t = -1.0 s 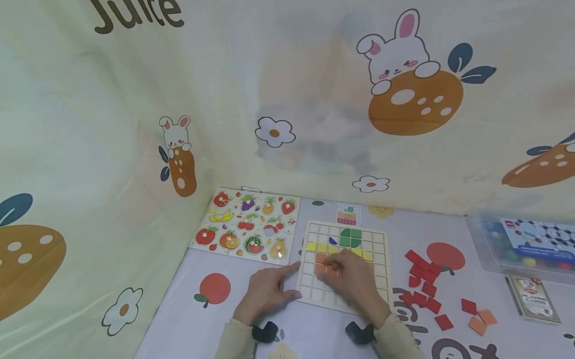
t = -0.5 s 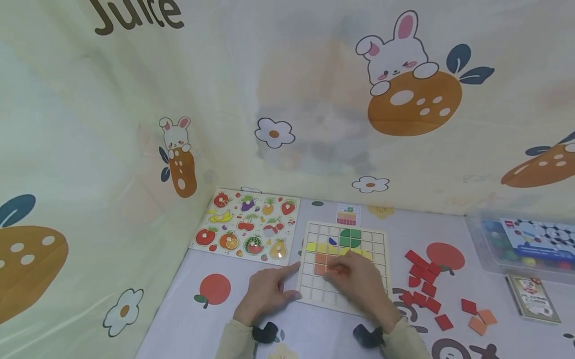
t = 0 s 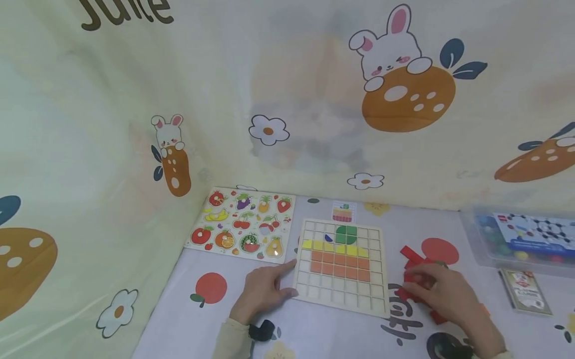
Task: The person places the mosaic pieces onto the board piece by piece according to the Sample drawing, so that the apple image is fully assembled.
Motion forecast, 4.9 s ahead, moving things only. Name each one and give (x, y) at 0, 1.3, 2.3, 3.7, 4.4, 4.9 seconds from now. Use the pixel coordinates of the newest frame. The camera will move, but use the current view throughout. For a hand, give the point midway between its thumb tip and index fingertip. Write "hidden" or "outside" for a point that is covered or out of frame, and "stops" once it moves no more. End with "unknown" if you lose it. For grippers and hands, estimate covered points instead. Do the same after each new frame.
orange square tile: hidden hidden (341, 256) (306, 255) stops
right hand: (409, 278) (455, 297) (349, 253) (316, 252) (319, 251) (434, 275)

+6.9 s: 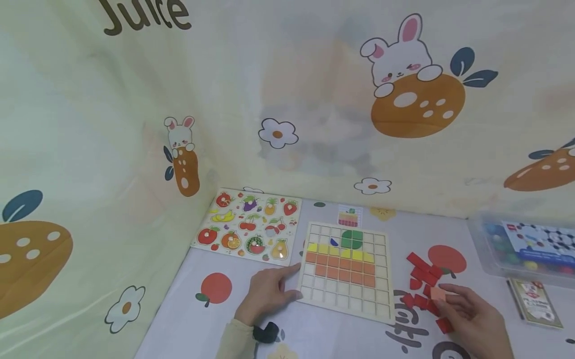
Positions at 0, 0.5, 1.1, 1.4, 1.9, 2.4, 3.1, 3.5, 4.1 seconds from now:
orange square tile: (438, 294) (352, 274) (311, 269) stops
red square tile: (414, 259) (414, 259) (414, 259) (414, 259) (414, 259) (414, 259) (414, 259) (412, 260) (378, 261)
right hand: (440, 287) (359, 270) (320, 265) (318, 264) (318, 265) (321, 263) (418, 258) (419, 258) (387, 251)

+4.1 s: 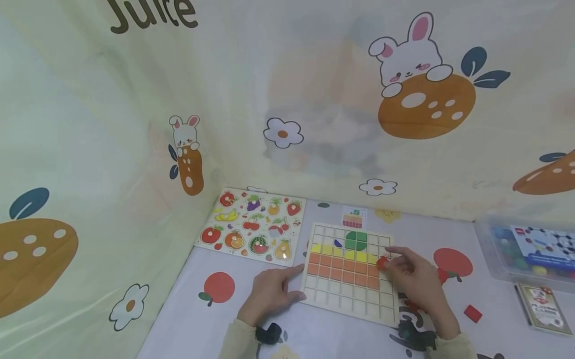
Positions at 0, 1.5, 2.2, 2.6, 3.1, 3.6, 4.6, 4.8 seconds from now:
red square tile: (383, 263) (313, 280) stops
red square tile: (428, 269) (428, 269) (428, 269) (428, 269) (428, 269) (429, 269) (387, 258) (364, 263)
right hand: (392, 253) (324, 276) (320, 276) (318, 277) (375, 256) (432, 264) (389, 254) (369, 260)

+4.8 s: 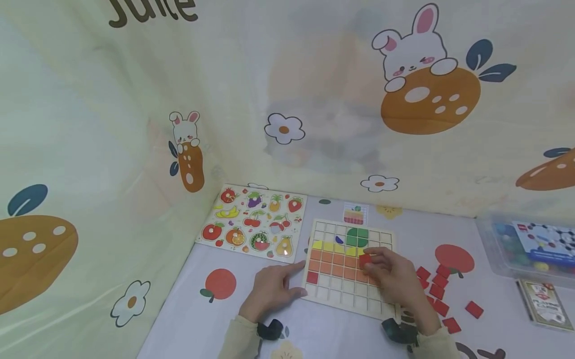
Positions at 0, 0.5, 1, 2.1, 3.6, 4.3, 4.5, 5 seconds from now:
red square tile: (366, 260) (332, 274) (326, 278) stops
red square tile: (422, 273) (422, 273) (422, 273) (422, 273) (422, 273) (420, 269) (401, 272) (365, 279)
right hand: (371, 257) (339, 271) (334, 276) (334, 278) (429, 272) (419, 264) (402, 268) (369, 276)

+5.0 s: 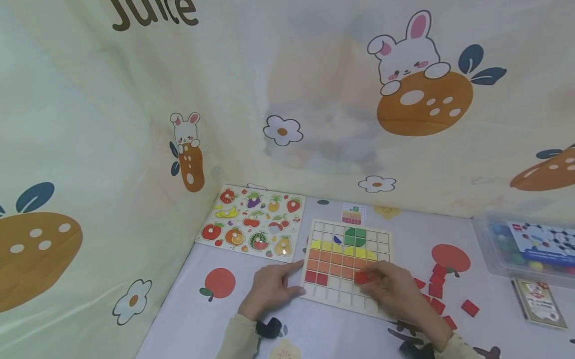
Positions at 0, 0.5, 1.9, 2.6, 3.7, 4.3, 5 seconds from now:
red square tile: (362, 278) (338, 282) stops
red square tile: (439, 270) (439, 270) hidden (440, 271) (398, 276) (357, 285) (346, 285)
right hand: (366, 275) (346, 279) (426, 265) (445, 271) (403, 275) (363, 281) (357, 282)

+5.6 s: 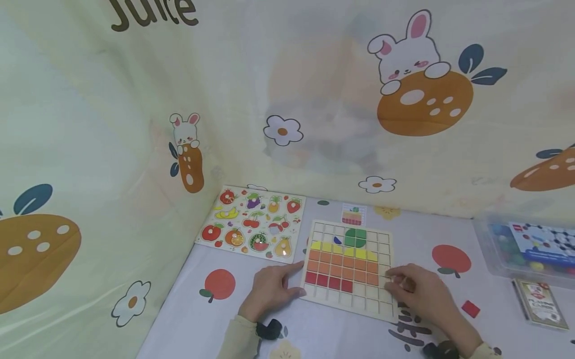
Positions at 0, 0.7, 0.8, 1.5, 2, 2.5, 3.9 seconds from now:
red square tile: (437, 292) (437, 293) (437, 293) (445, 280) (457, 252) (393, 272) (359, 288)
right hand: (392, 278) (439, 287) (439, 288) (445, 274) (463, 251) (400, 269) (368, 286)

